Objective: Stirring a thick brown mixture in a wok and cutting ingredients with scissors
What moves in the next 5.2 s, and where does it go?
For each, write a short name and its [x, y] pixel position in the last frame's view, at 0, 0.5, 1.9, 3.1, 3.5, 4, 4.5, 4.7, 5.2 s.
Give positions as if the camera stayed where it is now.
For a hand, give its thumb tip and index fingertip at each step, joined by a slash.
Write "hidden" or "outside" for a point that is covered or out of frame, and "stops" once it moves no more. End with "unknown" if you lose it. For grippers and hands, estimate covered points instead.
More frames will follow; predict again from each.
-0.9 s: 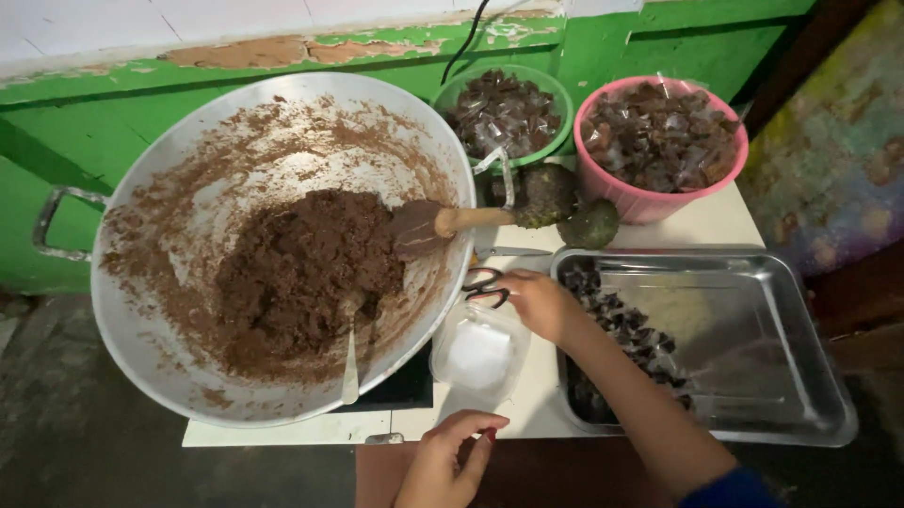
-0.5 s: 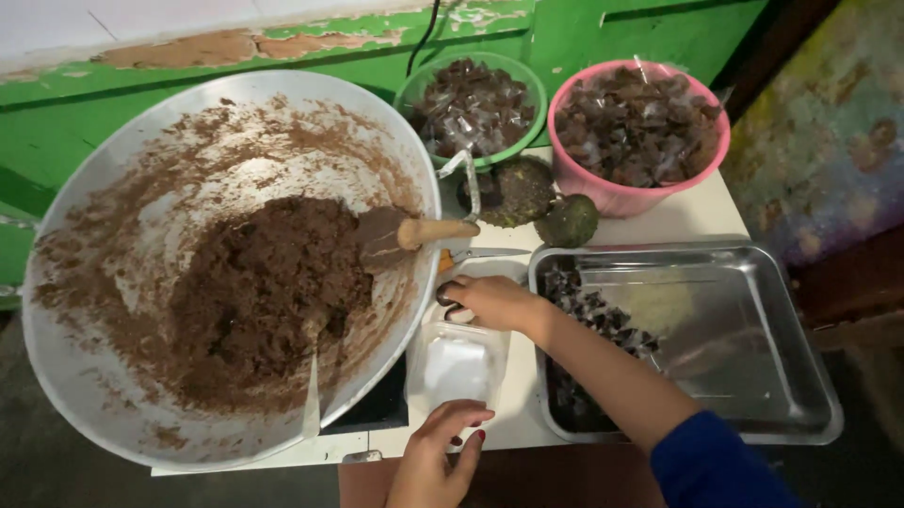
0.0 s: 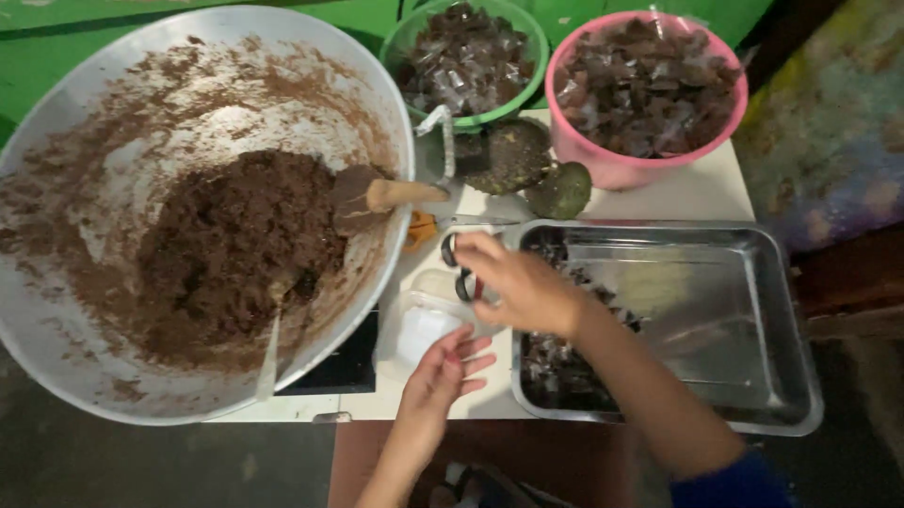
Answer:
black-and-red-handled scissors: [463, 271] [530, 329] [529, 387] [490, 481] [485, 471] [490, 465] [483, 454] stops
small clear plastic wrapper: hidden hidden [422, 341] [448, 318] [452, 319] [446, 315] [429, 323] stops
left hand: [459, 359]/[474, 336] [531, 323]/[537, 292] [422, 334]/[420, 335] [433, 309]/[447, 303] [438, 315]/[444, 310] [445, 337]/[432, 320] [430, 347]/[432, 333] stops
right hand: [482, 304]/[458, 259] [594, 420]/[566, 389] [514, 409]/[523, 395] outside/[483, 484] outside/[474, 474] outside/[468, 464] [557, 506]/[477, 493] outside/[474, 496] [539, 503]/[485, 492]

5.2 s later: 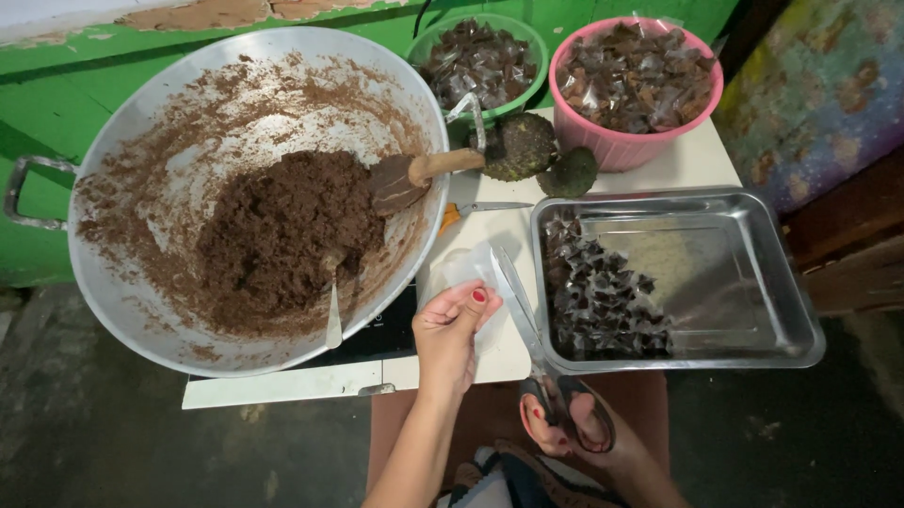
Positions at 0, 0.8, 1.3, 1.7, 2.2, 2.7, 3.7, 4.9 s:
black-and-red-handled scissors: [542, 361] [548, 355] [548, 344] [545, 329] [510, 229] [482, 226] stops
small clear plastic wrapper: [473, 272] [487, 279] [485, 288] [481, 287] [440, 303] [437, 306] [457, 320] [468, 299]
left hand: [479, 294]/[481, 285] [494, 304]/[497, 297] [499, 311]/[502, 306] [486, 313]/[491, 306] [450, 326]/[453, 317] [444, 327]/[448, 321] [443, 331]/[448, 322] [463, 312]/[467, 314]
right hand: [591, 400]/[537, 415] [601, 388]/[541, 411] [600, 370]/[541, 398] [586, 352]/[542, 384] [519, 254]/[535, 254] [483, 247]/[502, 247] [483, 353]/[484, 333] [489, 300]/[484, 275]

